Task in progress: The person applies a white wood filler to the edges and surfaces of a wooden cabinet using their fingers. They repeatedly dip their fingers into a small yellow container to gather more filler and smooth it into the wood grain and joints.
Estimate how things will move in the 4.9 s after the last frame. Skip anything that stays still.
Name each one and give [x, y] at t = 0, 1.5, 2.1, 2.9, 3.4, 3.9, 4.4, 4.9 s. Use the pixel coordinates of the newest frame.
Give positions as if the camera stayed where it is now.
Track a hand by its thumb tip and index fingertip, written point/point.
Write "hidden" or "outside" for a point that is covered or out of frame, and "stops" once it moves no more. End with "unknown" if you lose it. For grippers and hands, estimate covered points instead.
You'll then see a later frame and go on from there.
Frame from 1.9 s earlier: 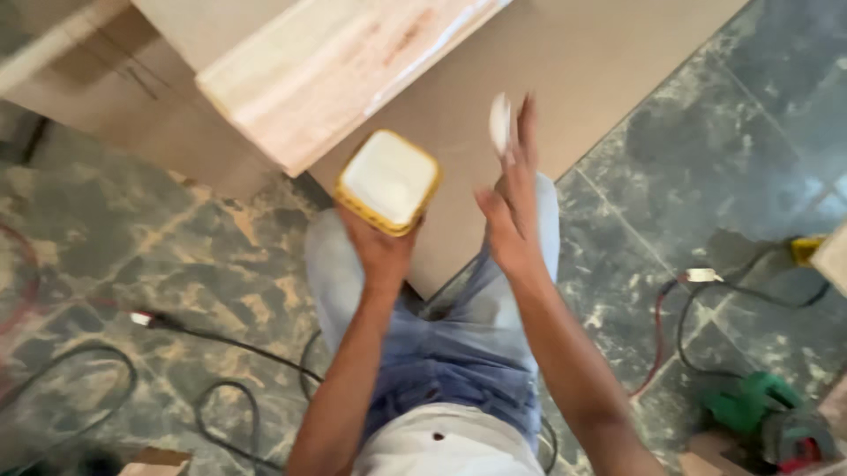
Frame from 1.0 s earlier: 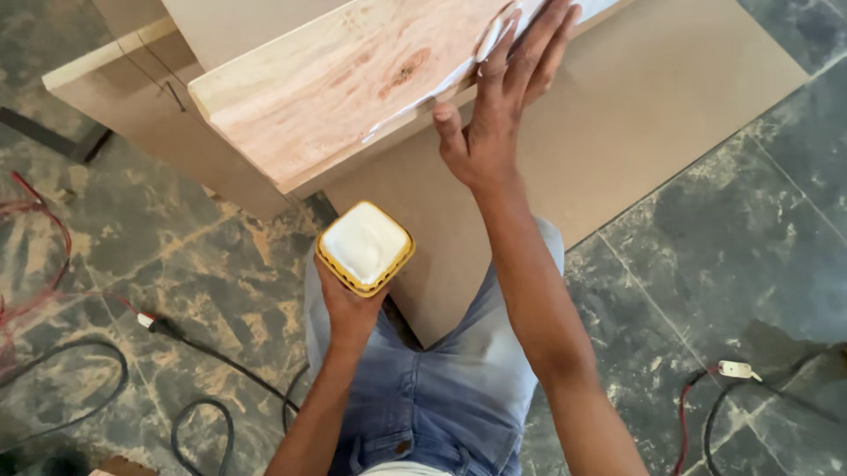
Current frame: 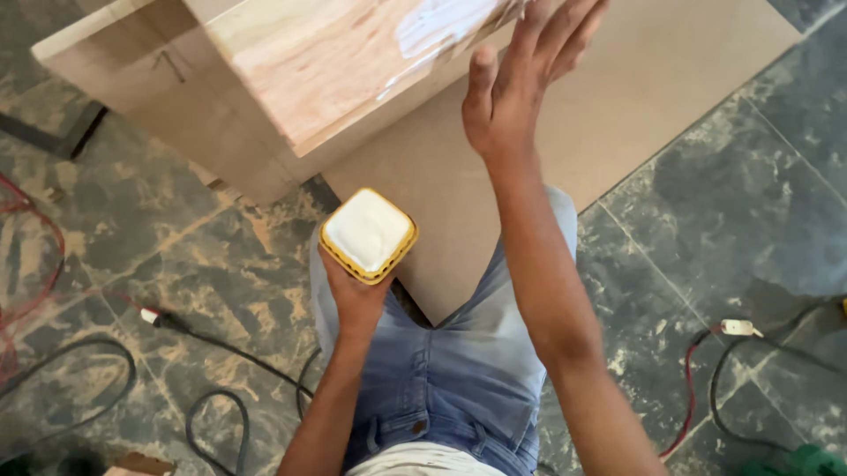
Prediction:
small yellow container of white filler: [367, 235] [427, 206] [392, 195] [372, 215] [365, 216] [371, 217] [365, 226] [369, 218]
left hand: [397, 261]/[337, 223] [452, 232]/[390, 187] [426, 215]/[363, 190] [404, 239]/[348, 209] [398, 236]/[341, 209] [405, 240]/[346, 211] [398, 244]/[343, 217] [402, 239]/[346, 209]
right hand: [482, 59]/outside [449, 267]/[451, 207] [489, 151]/[532, 92] [472, 65]/outside [475, 107]/[472, 54] [462, 101]/[450, 67] [455, 121]/[478, 64] [424, 122]/[410, 87]

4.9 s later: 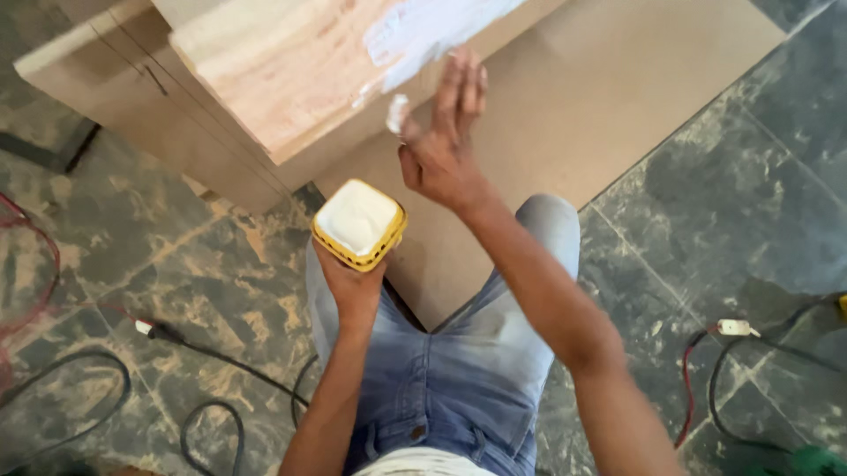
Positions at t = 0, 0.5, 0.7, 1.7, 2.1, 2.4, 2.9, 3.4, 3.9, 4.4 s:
right hand: [410, 128]/[392, 94] [406, 112]/[444, 43] [361, 132]/[391, 57] [500, 21]/outside [533, 10]/outside [400, 128]/[435, 47] [447, 73]/[507, 11] [510, 58]/[569, 4] [445, 93]/[485, 10] [484, 94]/[529, 32]

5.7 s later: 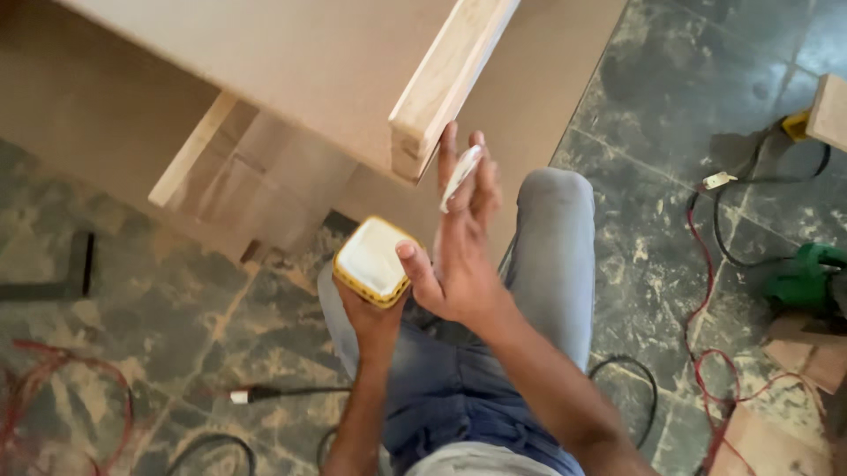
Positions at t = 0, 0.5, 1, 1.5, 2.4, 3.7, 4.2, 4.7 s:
small yellow container of white filler: [376, 262] [441, 249] [447, 218] [425, 207] [396, 244] [412, 223] [433, 202] [412, 233]
left hand: [413, 278]/[359, 253] [463, 271]/[406, 233] [474, 236]/[406, 213] [456, 220]/[390, 210] [427, 252]/[369, 241] [446, 254]/[388, 237] [448, 250]/[394, 231] [443, 249]/[384, 230]
right hand: [401, 243]/[470, 158] [455, 320]/[452, 249] [490, 268]/[474, 218] [516, 243]/[502, 211] [451, 118]/[501, 42] [490, 171]/[528, 96] [498, 124]/[566, 59] [437, 170]/[466, 82]

